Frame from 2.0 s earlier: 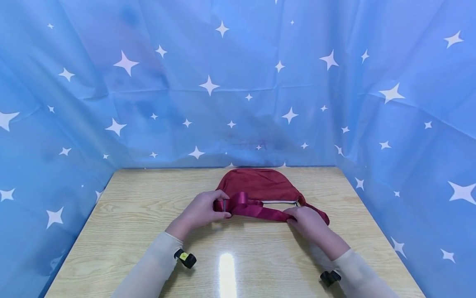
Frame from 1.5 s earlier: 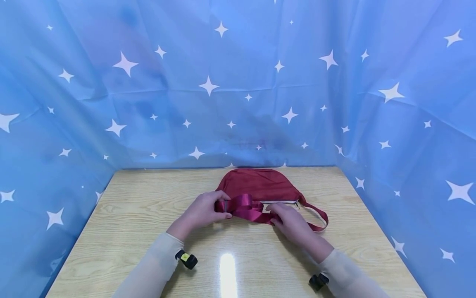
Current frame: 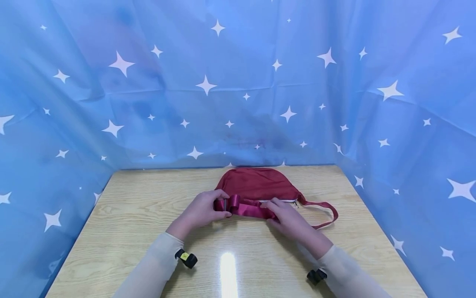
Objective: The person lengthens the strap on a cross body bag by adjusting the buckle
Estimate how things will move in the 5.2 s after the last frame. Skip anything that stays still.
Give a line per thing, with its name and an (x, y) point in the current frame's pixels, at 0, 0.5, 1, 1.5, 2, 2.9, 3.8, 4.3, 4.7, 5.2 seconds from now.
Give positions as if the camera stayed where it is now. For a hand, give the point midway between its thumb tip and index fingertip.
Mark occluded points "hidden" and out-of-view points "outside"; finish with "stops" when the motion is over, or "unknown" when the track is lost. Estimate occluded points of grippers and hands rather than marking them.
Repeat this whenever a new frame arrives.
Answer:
right hand: (271, 214) (275, 213) (287, 214) (264, 216) (270, 216) (260, 219) (272, 211) (264, 214) (239, 209) (239, 209)

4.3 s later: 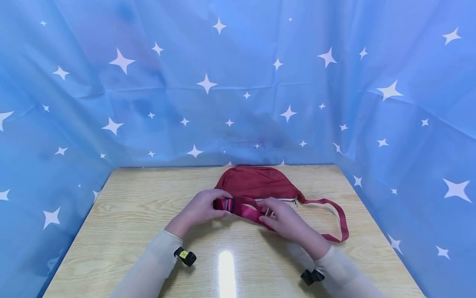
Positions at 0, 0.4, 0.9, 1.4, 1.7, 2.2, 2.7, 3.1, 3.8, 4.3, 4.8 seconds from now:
right hand: (264, 213) (239, 207) stops

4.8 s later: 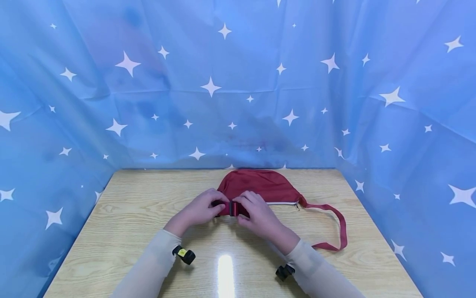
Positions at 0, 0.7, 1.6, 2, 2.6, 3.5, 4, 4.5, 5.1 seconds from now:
right hand: (241, 209) (241, 211) (240, 210) (239, 208) (247, 205) (249, 205) (257, 204) (256, 207) (257, 219)

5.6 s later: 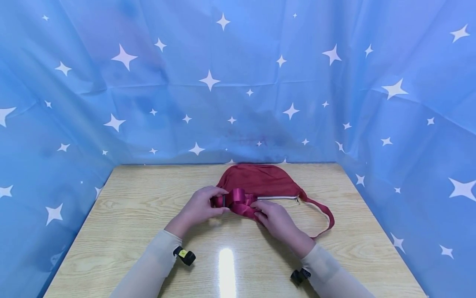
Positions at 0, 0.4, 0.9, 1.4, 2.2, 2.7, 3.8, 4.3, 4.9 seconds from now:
right hand: (259, 211) (266, 209) (276, 207) (260, 209) (275, 208) (257, 211) (261, 209) (267, 207) (237, 205)

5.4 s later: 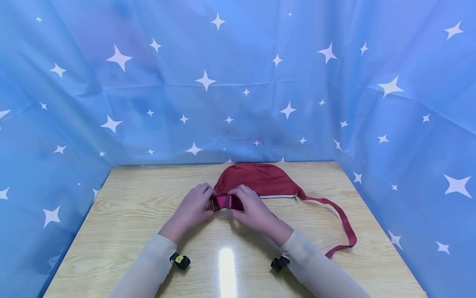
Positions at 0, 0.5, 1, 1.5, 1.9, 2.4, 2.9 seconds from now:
left hand: (221, 204) (222, 203) (217, 198) (203, 198) (201, 199) (201, 203) (202, 204)
right hand: (235, 203) (232, 204) (232, 200) (249, 202) (252, 208) (251, 212) (251, 212)

